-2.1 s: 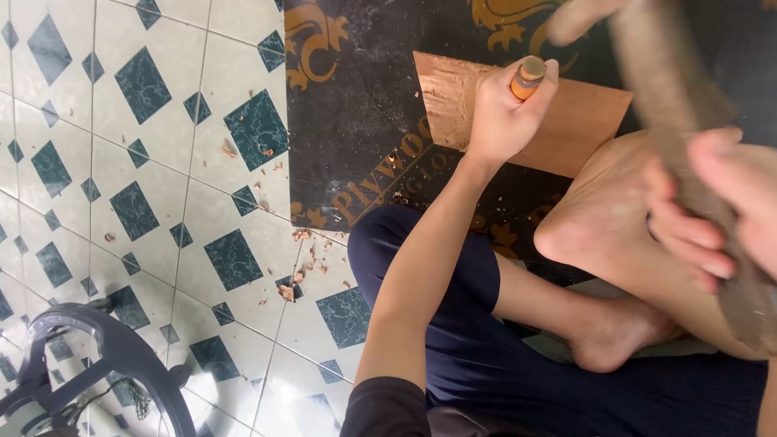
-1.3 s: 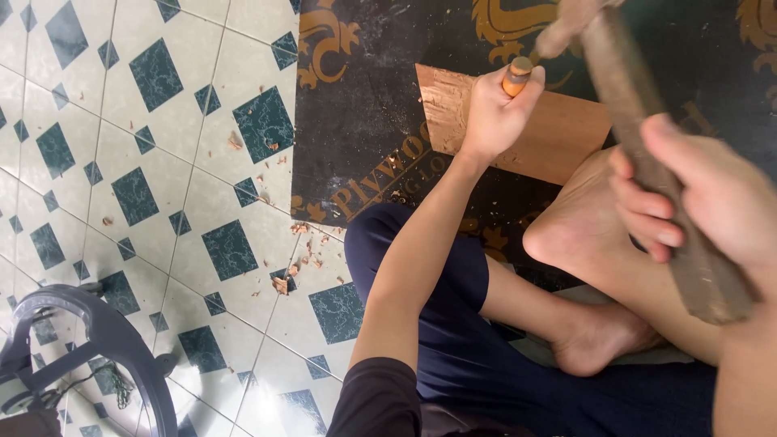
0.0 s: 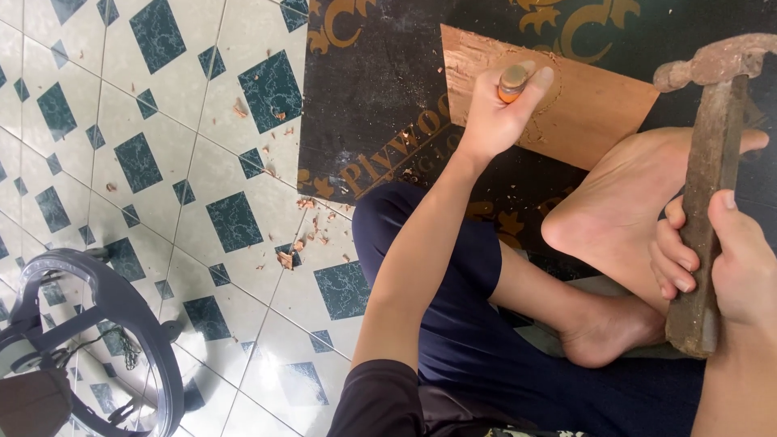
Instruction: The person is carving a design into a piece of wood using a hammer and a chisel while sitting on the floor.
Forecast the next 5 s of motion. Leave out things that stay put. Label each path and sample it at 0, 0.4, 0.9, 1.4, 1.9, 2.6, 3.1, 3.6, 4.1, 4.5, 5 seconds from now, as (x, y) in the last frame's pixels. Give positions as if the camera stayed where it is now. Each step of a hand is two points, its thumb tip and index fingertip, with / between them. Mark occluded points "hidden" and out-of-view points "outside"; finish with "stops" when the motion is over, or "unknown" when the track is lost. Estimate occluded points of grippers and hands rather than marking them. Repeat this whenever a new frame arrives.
claw hammer with wooden handle: (714, 170) (726, 169) (712, 134) (698, 126) (703, 127) (704, 130) (708, 129) (707, 127) (706, 128) (706, 130) (715, 125)
chisel with orange handle: (507, 91) (498, 100) (448, 151) (451, 146) (380, 139) (439, 129) (447, 139) (446, 141) (397, 136) (409, 372) (462, 410)
left hand: (545, 77)/(523, 106) (529, 85)/(512, 108) (475, 141)/(480, 146) (488, 135)/(479, 142) (407, 118)/(412, 111) (478, 117)/(480, 117) (483, 126)/(484, 126) (484, 144)/(485, 133) (429, 115)/(430, 80) (370, 422)/(358, 408) outside
right hand: (728, 187)/(678, 222) (742, 186)/(689, 222) (717, 160)/(662, 178) (685, 158)/(640, 181) (694, 159)/(648, 175) (696, 158)/(647, 173) (698, 155)/(650, 172) (692, 154)/(647, 171) (697, 154)/(650, 173) (696, 159)/(648, 175) (703, 152)/(653, 169)

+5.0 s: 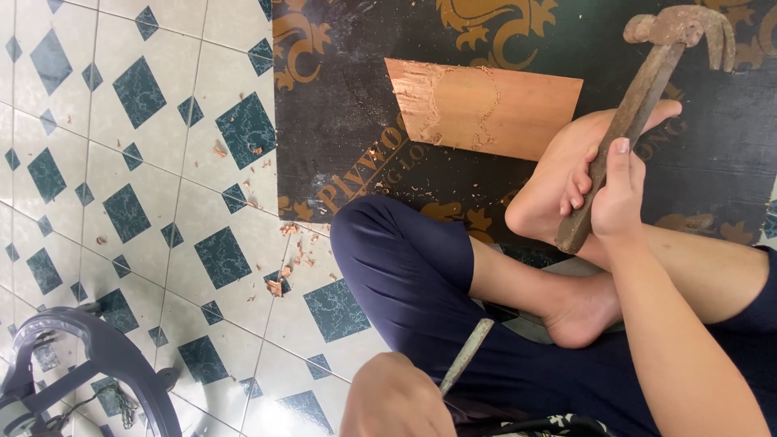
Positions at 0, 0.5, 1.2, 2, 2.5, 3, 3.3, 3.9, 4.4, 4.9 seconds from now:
claw hammer with wooden handle: (634, 113) (635, 113) (646, 108) (639, 110) (621, 181) (605, 154) (613, 131) (612, 137) (614, 135) (629, 128)
chisel with orange handle: (442, 391) (440, 383) (418, 160) (377, 99) (365, 82) (407, 124) (404, 127) (406, 129) (408, 131) (415, 131)
left hand: outside (477, 436)/(468, 430) (456, 147)/(445, 147) (388, 93)/(387, 62) (385, 74)/(379, 68) (470, 132)/(438, 41) (463, 142)/(440, 53) (460, 141)/(442, 55) (462, 135)/(438, 56) (464, 142)/(442, 55)
right hand: (628, 136)/(593, 158) (632, 138)/(595, 157) (642, 133)/(606, 158) (638, 134)/(602, 158) (629, 162)/(614, 164) (617, 139)/(595, 148) (615, 133)/(595, 146) (613, 138)/(596, 150) (611, 139)/(596, 149) (614, 143)/(601, 153)

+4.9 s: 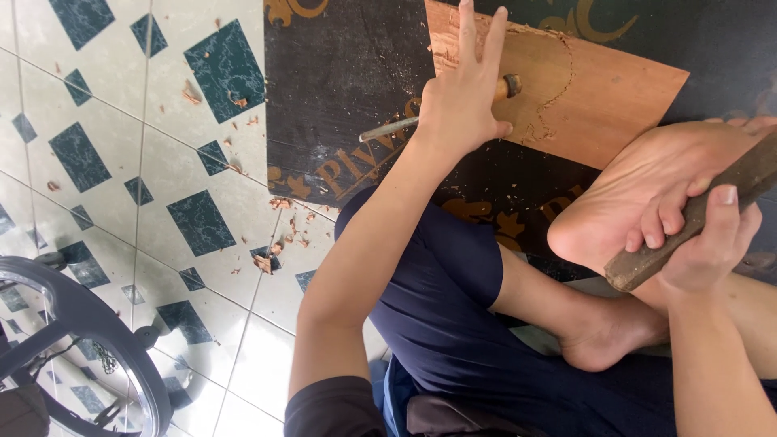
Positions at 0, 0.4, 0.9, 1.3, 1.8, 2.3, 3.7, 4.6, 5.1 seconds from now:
claw hammer with wooden handle: (755, 170) outside outside outside outside outside (770, 310) (755, 287) (759, 268)
chisel with orange handle: (442, 112) (430, 101) (423, 102) (457, 104) (594, 137) (604, 141) (620, 124) (607, 125) (596, 119)
carved wooden block: (549, 85) (580, 108) (592, 127) (616, 208) (615, 295) stops
left hand: (501, 130)/(493, 10) (476, 75)/(465, 0) (473, 83)/(472, 33) (527, 78)/(507, 83) (697, 166)/(674, 130) (671, 155)/(665, 140) (706, 116)/(669, 117) (693, 115)/(653, 128) (659, 113)/(647, 118)
right hand: (728, 188)/(700, 192) (744, 218)/(715, 232) outside outside outside (761, 327)/(718, 299) (712, 328)/(695, 341) outside/(715, 324) outside/(721, 307)

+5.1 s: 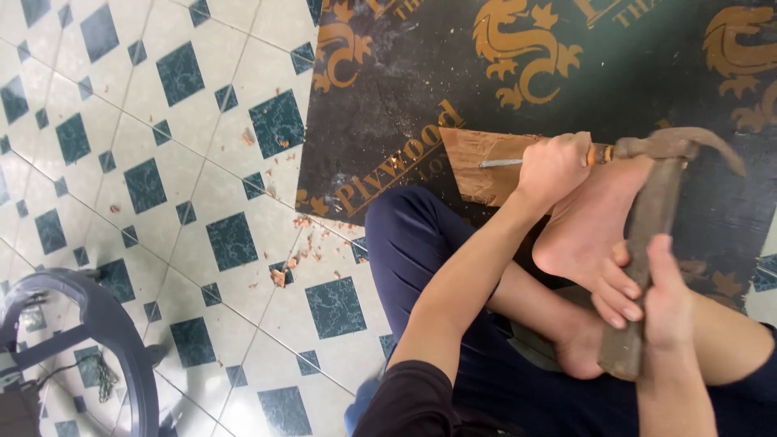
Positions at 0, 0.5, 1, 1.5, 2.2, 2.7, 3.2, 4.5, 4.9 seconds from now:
claw hammer with wooden handle: (652, 231) (681, 227) (662, 220) (641, 221) (646, 219) (625, 222) (733, 228) (704, 233) (704, 234)
chisel with orange handle: (546, 159) (546, 162) (540, 159) (537, 153) (529, 164) (530, 160) (541, 195) (415, 319) (417, 316)
left hand: (585, 154)/(579, 157) (581, 156)/(574, 161) (575, 151)/(569, 156) (569, 148)/(561, 155) (566, 151)/(558, 155) (575, 159)/(556, 164) (576, 219)/(572, 214) (445, 339)/(426, 334) (448, 340)/(434, 336)
right hand: (680, 236)/(636, 262) (693, 227)/(641, 254) (680, 227)/(630, 253) (678, 225)/(633, 252) (663, 216)/(619, 244) (658, 222)/(617, 248) (755, 235)/(698, 250) (725, 244)/(677, 256) (723, 246)/(679, 256)

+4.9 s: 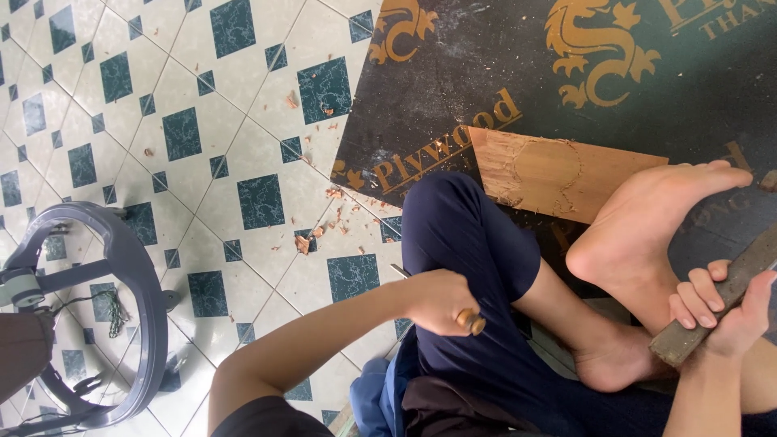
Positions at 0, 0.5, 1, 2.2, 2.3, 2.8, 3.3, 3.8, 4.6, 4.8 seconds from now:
claw hammer with wooden handle: (755, 260) (751, 256) (744, 256) (758, 245) (753, 248) (755, 250) (758, 253) (756, 253) (748, 243) (719, 255)
chisel with orange handle: (439, 297) (448, 305) (465, 311) (575, 160) (574, 159) (571, 164) (568, 162) (572, 164) (574, 159) (565, 160)
left hand: (468, 326)/(453, 320) (468, 329)/(451, 333) (467, 329)/(453, 334) (631, 137)/(604, 156) (634, 142)/(603, 159) (619, 140)/(603, 163) (616, 139)/(596, 162) (622, 142)/(600, 163) (614, 166)/(615, 141) (615, 160)/(594, 163)
right hand: (774, 274)/(723, 279) (772, 267)/(721, 273) (773, 268)/(722, 272) outside/(728, 264) (776, 255)/(728, 264) outside/(730, 264) outside/(733, 268) outside/(731, 268) (760, 254)/(702, 259) (727, 268)/(677, 272)

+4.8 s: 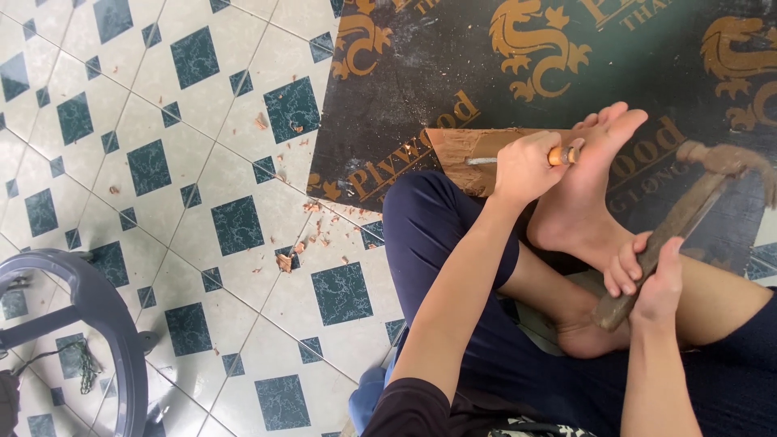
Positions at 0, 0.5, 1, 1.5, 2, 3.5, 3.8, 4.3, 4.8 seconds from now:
claw hammer with wooden handle: (675, 228) (700, 241) (700, 241) (623, 238) (640, 237) (616, 224) (654, 220) (710, 218) (613, 221)
chisel with orange handle: (524, 158) (526, 157) (542, 159) (537, 162) (540, 162) (528, 156) (527, 156) stops
left hand: (569, 152)/(551, 157) (573, 143)/(547, 155) (592, 149)/(566, 159) (578, 156)/(573, 151) (580, 151)/(569, 154) (565, 149)/(555, 151) (564, 147)/(553, 150) (560, 145)/(549, 148) (556, 148)/(546, 152)
right hand: (684, 239)/(642, 250) (699, 265)/(656, 273) (699, 266)/(657, 273) (643, 249)/(603, 266) (659, 249)/(619, 266) (640, 231)/(604, 253) (660, 232)/(622, 251) (720, 235)/(667, 250) (635, 223)/(599, 246)

